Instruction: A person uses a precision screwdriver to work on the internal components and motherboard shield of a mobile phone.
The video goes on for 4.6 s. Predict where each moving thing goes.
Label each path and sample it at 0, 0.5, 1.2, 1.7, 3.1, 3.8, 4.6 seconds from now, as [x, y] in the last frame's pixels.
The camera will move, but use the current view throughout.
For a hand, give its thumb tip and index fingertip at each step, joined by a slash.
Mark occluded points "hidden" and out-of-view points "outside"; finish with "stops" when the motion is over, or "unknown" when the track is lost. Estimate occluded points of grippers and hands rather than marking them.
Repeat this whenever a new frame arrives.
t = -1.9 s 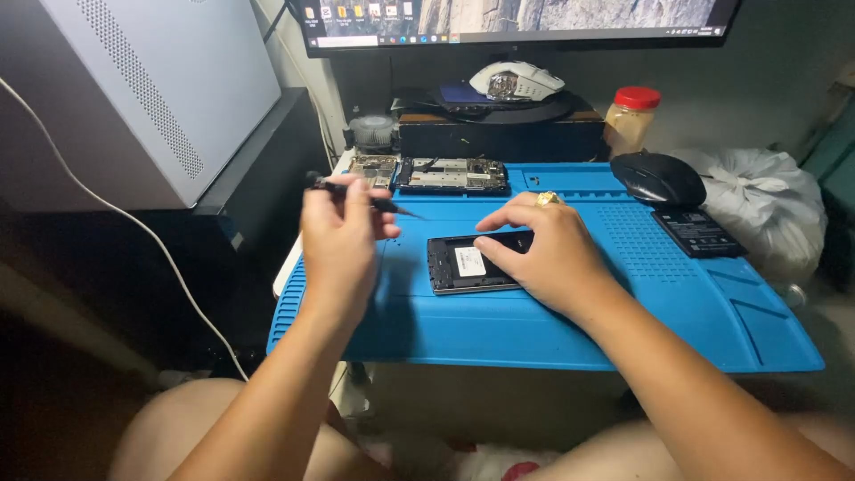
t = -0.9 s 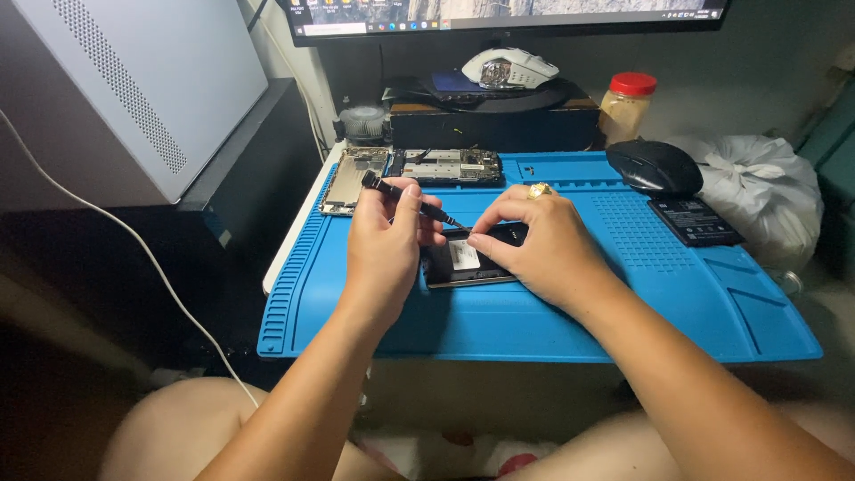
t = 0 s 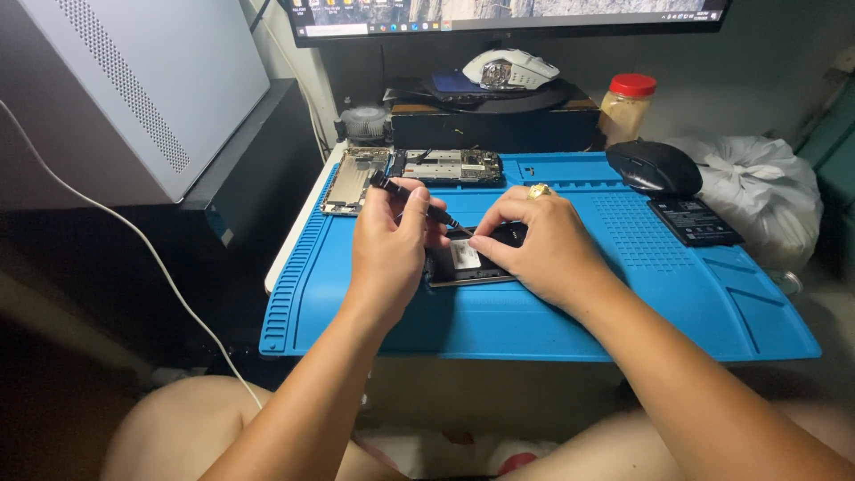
black precision screwdriver: [419, 204] [418, 204] [421, 204] [375, 204] [420, 226] stops
left hand: [417, 189]/[423, 189] [416, 189]/[422, 188] [421, 190]/[424, 189] [390, 205]/[335, 147] [422, 188]/[451, 197] [449, 196]/[439, 213] [420, 197]/[456, 193]
right hand: [478, 241]/[479, 239] [477, 242]/[479, 240] [473, 245]/[475, 234] [449, 288]/[452, 237] [455, 287]/[455, 251] stops

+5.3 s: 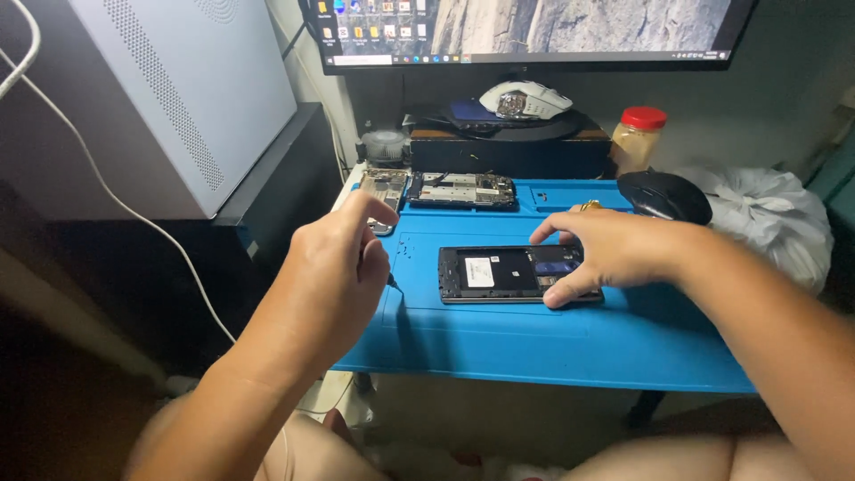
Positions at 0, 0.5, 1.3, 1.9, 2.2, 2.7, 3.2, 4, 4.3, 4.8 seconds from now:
black precision screwdriver: [375, 257] [363, 221] [350, 218] [408, 239] [420, 244] [424, 246] [424, 247] [436, 216] [449, 218] [457, 215]
black phone with back cover removed: [518, 274] [560, 226] [533, 246] [528, 281] stops
left hand: [370, 244]/[394, 228] [358, 203]/[366, 190] [343, 203]/[345, 179] [391, 224]/[387, 206] [405, 229]/[402, 211] [407, 230]/[403, 213] [407, 232]/[403, 212] [430, 190]/[445, 158] [443, 190]/[469, 163] [462, 176]/[471, 180]
right hand: [547, 307]/[534, 247] [597, 218]/[587, 175] [490, 210]/[475, 202] [479, 265]/[477, 249] [483, 260]/[483, 247] [486, 260]/[487, 254] [487, 260]/[486, 255] [486, 263]/[484, 254] [487, 260]/[486, 252] [490, 255]/[484, 249]

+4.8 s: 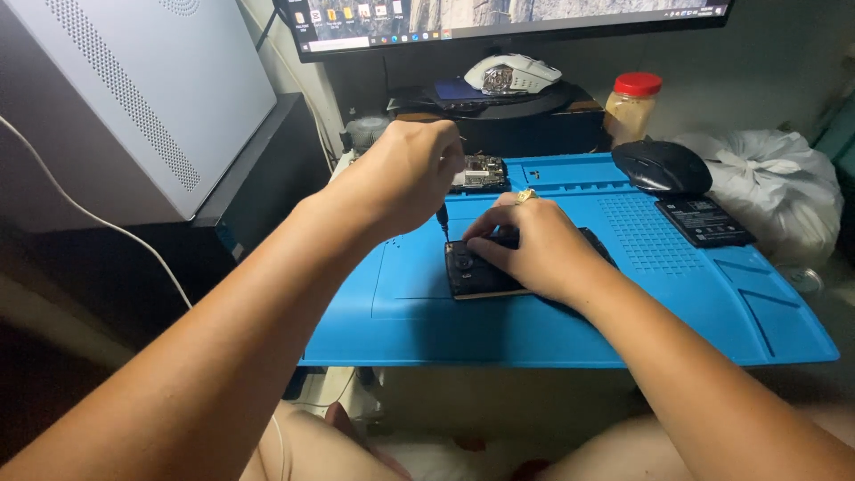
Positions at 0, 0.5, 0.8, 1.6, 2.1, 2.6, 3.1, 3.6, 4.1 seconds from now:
black precision screwdriver: [438, 200] [442, 205] [441, 208] [324, 224] [333, 224] [339, 238] [363, 231] [405, 237] [405, 237]
left hand: [440, 159]/[451, 163] [441, 170]/[459, 163] [437, 174]/[461, 164] [295, 211]/[305, 191] [303, 208]/[313, 189] [306, 217]/[319, 197] [319, 215]/[328, 195] [373, 218]/[379, 202] [371, 220]/[378, 203]

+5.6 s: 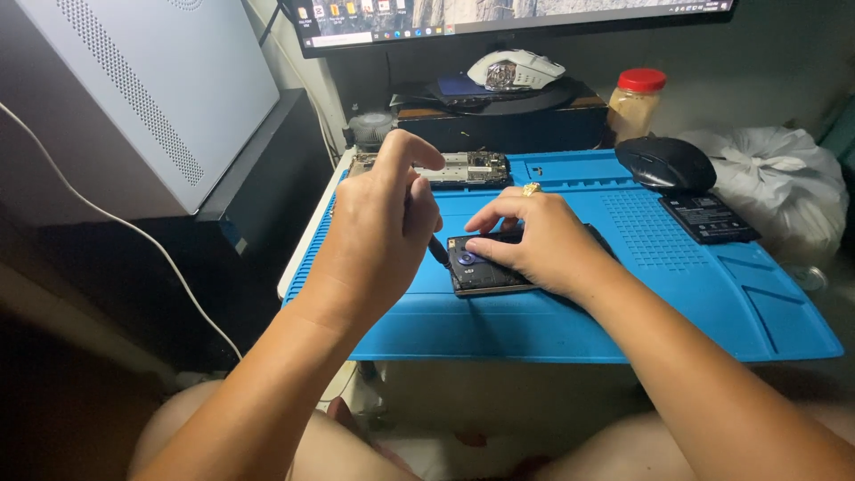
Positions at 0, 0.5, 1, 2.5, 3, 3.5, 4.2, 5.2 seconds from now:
black precision screwdriver: [426, 231] [457, 223] [468, 219] [460, 228] [391, 227] [360, 216] [404, 221] [411, 223]
left hand: [421, 184]/[437, 169] [457, 186]/[480, 192] [465, 208]/[502, 213] [468, 211]/[479, 206] [373, 208]/[405, 191] [343, 198]/[359, 183] [375, 204]/[387, 177] [389, 205]/[402, 179]

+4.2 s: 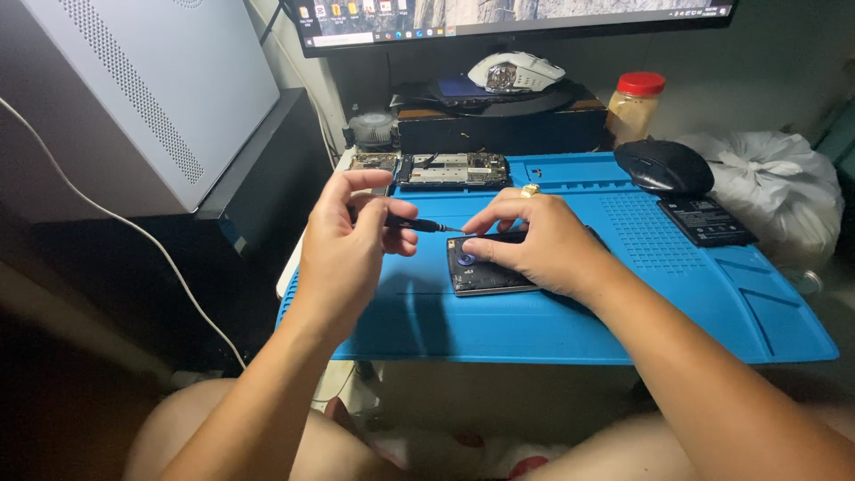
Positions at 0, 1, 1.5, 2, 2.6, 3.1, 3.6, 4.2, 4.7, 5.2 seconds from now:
black precision screwdriver: [405, 222] [412, 224] [421, 215] [430, 201] [459, 194] [461, 196] [461, 196] [456, 196] stops
left hand: [377, 204]/[388, 177] [391, 206]/[404, 180] [396, 186]/[409, 166] [420, 169]/[436, 152] [467, 162]/[483, 168] [474, 173]/[487, 167] [464, 166]/[487, 161] [452, 162]/[473, 155] [447, 170]/[468, 154] [442, 173]/[463, 152]

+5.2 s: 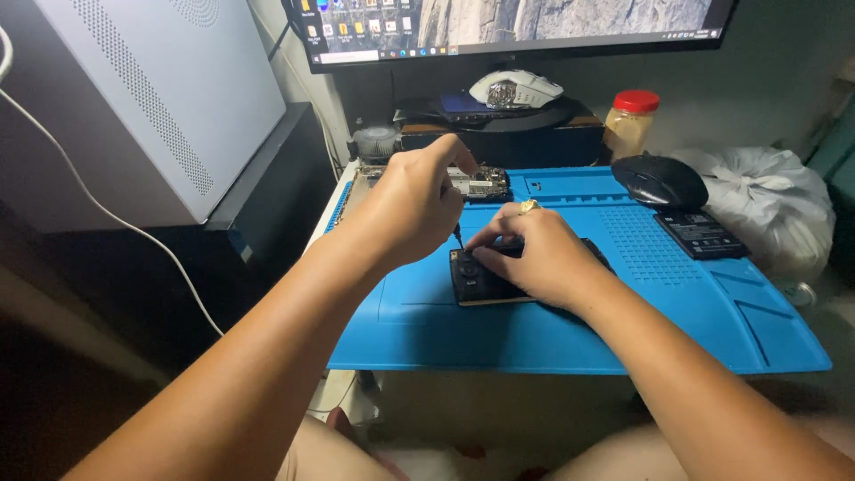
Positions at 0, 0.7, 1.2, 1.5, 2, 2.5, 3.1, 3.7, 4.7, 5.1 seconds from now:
black precision screwdriver: [453, 211] [328, 227] [336, 234] [344, 229] [353, 222] [398, 225] [418, 231] [428, 210] [456, 215] [476, 220]
left hand: [444, 186]/[464, 166] [305, 210]/[316, 189] [309, 214]/[322, 197] [316, 209]/[328, 192] [330, 203]/[342, 188] [364, 206]/[373, 192] [387, 207]/[397, 193] [408, 178]/[422, 166] [457, 168]/[473, 153] [487, 175]/[503, 171]
right hand: [480, 252]/[474, 247] [481, 248]/[473, 247] [484, 246]/[476, 244] [486, 246]/[475, 245] [485, 246]/[477, 245] [477, 251]/[468, 239] [479, 250]/[475, 247] [478, 252]/[473, 239] [498, 245]/[479, 232] [496, 243]/[483, 237]

